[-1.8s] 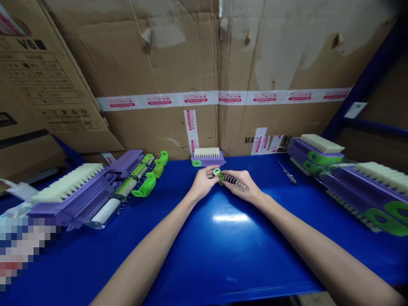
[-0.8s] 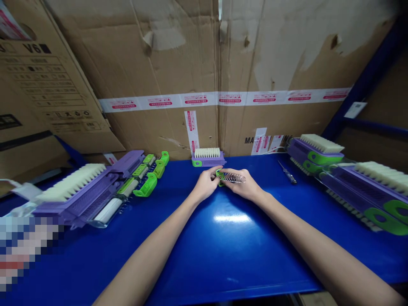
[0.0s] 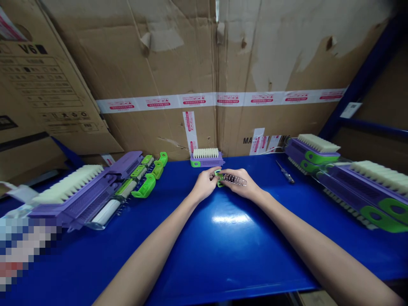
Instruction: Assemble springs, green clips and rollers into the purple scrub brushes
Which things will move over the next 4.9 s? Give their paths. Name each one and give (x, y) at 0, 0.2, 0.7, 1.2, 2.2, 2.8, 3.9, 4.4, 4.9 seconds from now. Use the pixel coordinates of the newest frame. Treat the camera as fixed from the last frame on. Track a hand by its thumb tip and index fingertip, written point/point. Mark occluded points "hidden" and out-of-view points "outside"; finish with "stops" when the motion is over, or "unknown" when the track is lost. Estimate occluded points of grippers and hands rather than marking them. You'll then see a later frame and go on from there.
metal coil spring: (234, 179) (233, 178) (234, 178) (233, 178) (232, 179) (234, 184) (223, 167) (217, 166) (238, 163)
green plastic clip: (219, 178) (219, 178) (220, 178) (220, 178) (220, 180) (220, 179) (221, 179) (221, 176) (247, 168)
left hand: (220, 177)/(224, 168) (219, 179)/(224, 168) (219, 177)/(224, 169) (220, 179)/(225, 168) (222, 181)/(231, 174) (222, 181)/(228, 171) (220, 181)/(218, 182) (219, 178)/(215, 179) (209, 175)/(204, 160)
right hand: (223, 181)/(217, 175) (220, 180)/(217, 176) (222, 180)/(217, 175) (223, 181)/(217, 176) (221, 179)/(217, 174) (219, 179)/(219, 176) (222, 174)/(223, 166) (224, 170)/(225, 162) (251, 160)/(249, 156)

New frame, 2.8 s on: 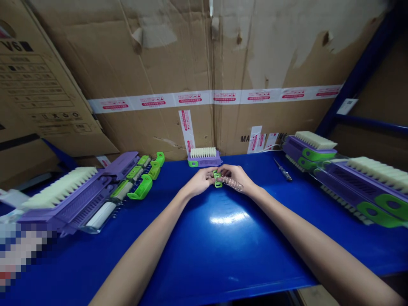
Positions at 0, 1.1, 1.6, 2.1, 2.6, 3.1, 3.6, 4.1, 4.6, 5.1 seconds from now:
metal coil spring: (232, 184) (220, 166) (214, 166) (235, 162) (234, 163) (232, 166) (235, 168) (234, 170) hidden hidden
green plastic clip: (217, 178) (219, 178) (218, 175) (244, 167) (251, 170) (250, 168) (246, 172) (243, 169) (239, 162) (229, 166)
purple scrub brush: (205, 157) (205, 157) (205, 157) (205, 157) (202, 164) (202, 165) (212, 172) (212, 170) (214, 168) (215, 166)
left hand: (220, 181)/(225, 170) (218, 180)/(216, 181) (216, 177)/(213, 179) (207, 174)/(201, 160) (205, 170)/(194, 167) (200, 173)/(192, 159) (211, 180)/(203, 164) (212, 179)/(200, 167) (212, 178)/(203, 171) (219, 181)/(211, 156)
right hand: (216, 179)/(217, 175) (220, 173)/(220, 165) (221, 169)/(222, 161) (249, 159)/(247, 155) (251, 160)/(245, 159) (247, 161)/(241, 160) (243, 162)/(237, 162) (237, 163)/(239, 158) (233, 161)/(234, 157) (223, 170)/(221, 155)

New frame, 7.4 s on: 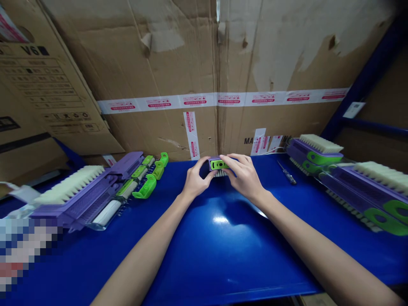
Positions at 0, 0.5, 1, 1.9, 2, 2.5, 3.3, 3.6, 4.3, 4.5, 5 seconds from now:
right hand: (226, 167)/(218, 157) (228, 168)/(216, 158) (225, 168)/(216, 159) (224, 169)/(216, 162) (222, 171)/(217, 164) (224, 170)/(219, 166) (223, 168)/(218, 163) (223, 168)/(218, 160) stops

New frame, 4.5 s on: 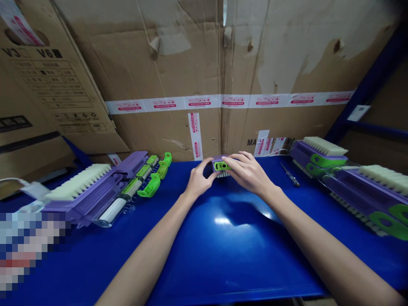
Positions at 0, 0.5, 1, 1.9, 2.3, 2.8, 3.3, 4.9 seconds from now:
white lint roller: (113, 209) (113, 209) (113, 209) (113, 209) (113, 209) (113, 209) (113, 209) (115, 196)
clear plastic cover: (108, 216) (108, 216) (108, 216) (108, 216) (108, 216) (108, 216) (108, 216) (119, 200)
left hand: (218, 171)/(215, 159) (218, 171)/(215, 159) (218, 172)/(215, 159) (218, 172)/(215, 158) (217, 171)/(213, 158) (216, 174)/(215, 160) (202, 175)/(209, 174) (114, 201)/(106, 212)
right hand: (228, 169)/(220, 159) (231, 169)/(221, 160) (228, 169)/(222, 160) (229, 165)/(227, 151) (226, 172)/(227, 151) (228, 174)/(225, 156) (228, 177)/(224, 160) (233, 170)/(233, 157)

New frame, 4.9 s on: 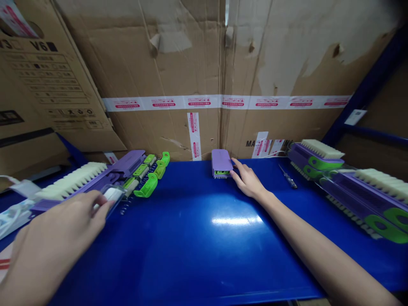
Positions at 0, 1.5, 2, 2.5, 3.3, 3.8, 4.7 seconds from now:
purple scrub brush: (221, 162) (219, 164) (220, 166) (221, 167) (227, 172) stops
white lint roller: (110, 196) (185, 163) (198, 168) (201, 171) (204, 173) (203, 170) (206, 173)
clear plastic cover: (113, 201) hidden (184, 171) stops
left hand: (109, 202)/(100, 212) (192, 169)/(187, 160) (203, 169)/(200, 163) (215, 170)/(206, 167) (210, 170)/(207, 169) (208, 168)/(204, 160) (211, 173)/(207, 166)
right hand: (231, 171)/(231, 158) (222, 184)/(220, 162) (225, 183)/(223, 160) (232, 182)/(224, 162) (229, 180)/(228, 157) (228, 179)/(228, 156) (227, 175)/(229, 156)

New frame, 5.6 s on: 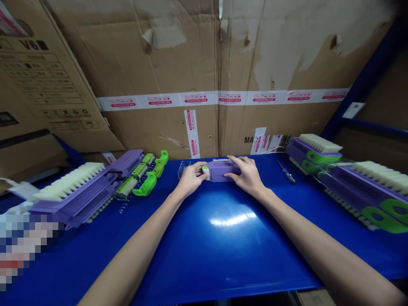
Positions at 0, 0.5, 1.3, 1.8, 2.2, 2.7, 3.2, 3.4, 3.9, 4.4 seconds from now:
white lint roller: (205, 172) (206, 169) (206, 165) (209, 164) (208, 165) (208, 166) (207, 167) stops
clear plastic cover: (182, 169) (182, 169) (182, 169) (182, 169) (182, 169) (186, 169) (191, 167) (193, 168) (198, 165) (199, 168)
left hand: (212, 175)/(210, 164) (206, 160)/(211, 164) (200, 154)/(208, 163) (184, 152)/(176, 151) (184, 161)/(178, 151) (181, 159)/(181, 151) (193, 171)/(188, 159) (199, 169)/(189, 162) (202, 166)/(197, 158) (207, 171)/(200, 163)

